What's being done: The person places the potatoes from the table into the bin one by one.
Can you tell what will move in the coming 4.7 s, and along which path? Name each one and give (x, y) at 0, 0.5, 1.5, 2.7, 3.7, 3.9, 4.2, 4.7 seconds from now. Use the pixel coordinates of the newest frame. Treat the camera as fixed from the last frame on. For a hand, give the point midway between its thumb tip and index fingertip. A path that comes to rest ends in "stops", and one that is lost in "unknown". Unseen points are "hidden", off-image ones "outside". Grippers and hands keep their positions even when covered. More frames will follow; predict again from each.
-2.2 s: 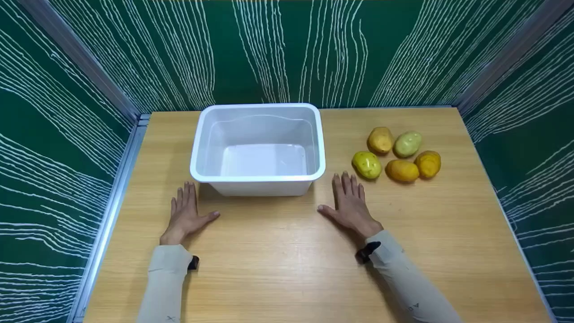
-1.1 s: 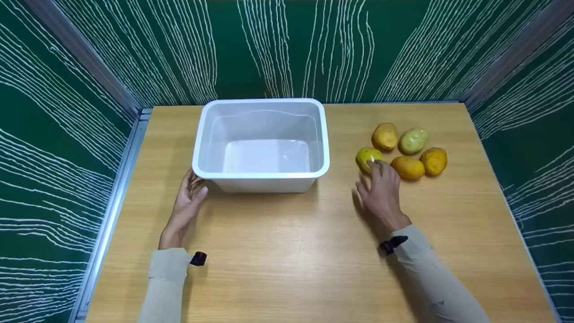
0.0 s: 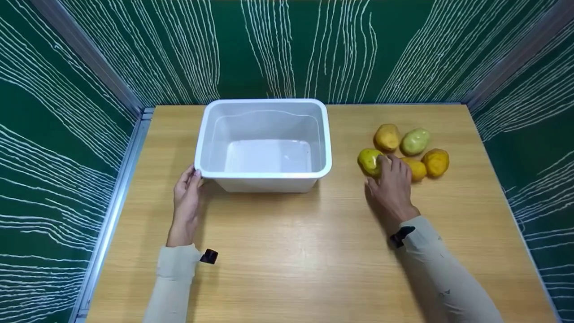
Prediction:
yellow-green potato: (371, 161) (371, 161) (370, 161) (368, 162) (365, 145) (364, 142) (361, 137) (356, 129)
right hand: (386, 166) (386, 164) (383, 160) (381, 161) (377, 146) (377, 144) (375, 138) (370, 130)

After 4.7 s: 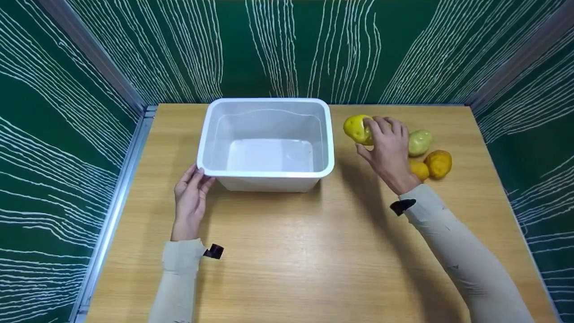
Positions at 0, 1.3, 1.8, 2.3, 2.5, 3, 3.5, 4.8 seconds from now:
yellow-green potato: (359, 129) (343, 117) (331, 114) (318, 114) (316, 115) (309, 117) (304, 124) (298, 135)
right hand: (373, 130) (356, 117) (343, 114) (332, 115) (329, 116) (321, 117) (317, 123) (309, 133)

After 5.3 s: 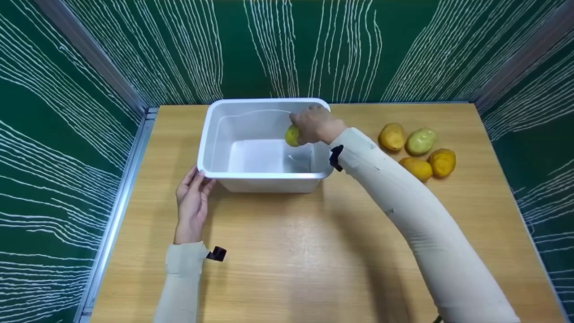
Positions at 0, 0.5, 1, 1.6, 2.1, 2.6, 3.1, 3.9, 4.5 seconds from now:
yellow-green potato: (296, 135) (295, 137) (294, 136) (290, 137) (288, 138) (289, 139) (288, 142) (298, 159) (298, 159)

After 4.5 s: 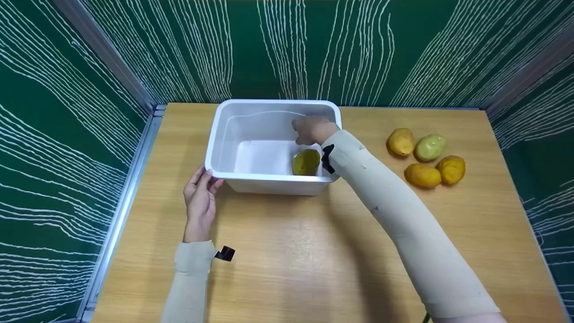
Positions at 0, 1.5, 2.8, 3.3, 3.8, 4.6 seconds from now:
right hand: (310, 139) (320, 134) (336, 137) (350, 133) (365, 135) (395, 145)

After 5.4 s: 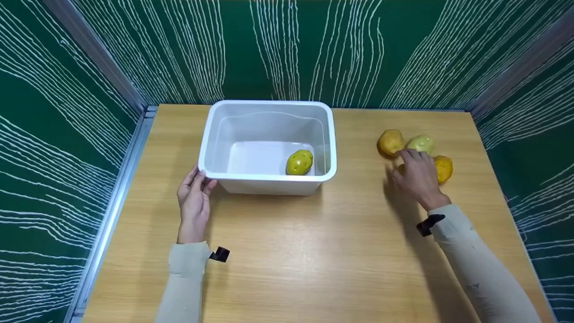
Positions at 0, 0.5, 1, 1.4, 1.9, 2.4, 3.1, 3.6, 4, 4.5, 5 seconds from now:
oblong orange-yellow potato: (417, 173) (417, 173) (408, 173) (408, 173) (407, 173) (408, 170) (399, 160) (392, 151) (388, 149) (385, 145) (380, 140)
right hand: (407, 160) (413, 166) (417, 170) (417, 171) (419, 171) (418, 167) (410, 158) (403, 152) (399, 150) (395, 145) (390, 140)

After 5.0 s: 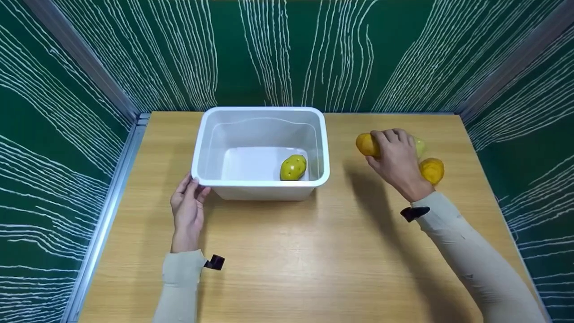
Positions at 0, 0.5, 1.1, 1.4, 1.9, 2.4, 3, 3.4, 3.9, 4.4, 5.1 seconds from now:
oblong orange-yellow potato: (370, 144) (361, 139) (346, 133) (339, 131) (326, 129) (311, 133) (301, 140) (297, 145) (295, 151) (297, 157) (294, 166)
right hand: (381, 143) (372, 138) (357, 131) (349, 129) (338, 127) (323, 132) (313, 138) (308, 143) (305, 152) (309, 157) (302, 167)

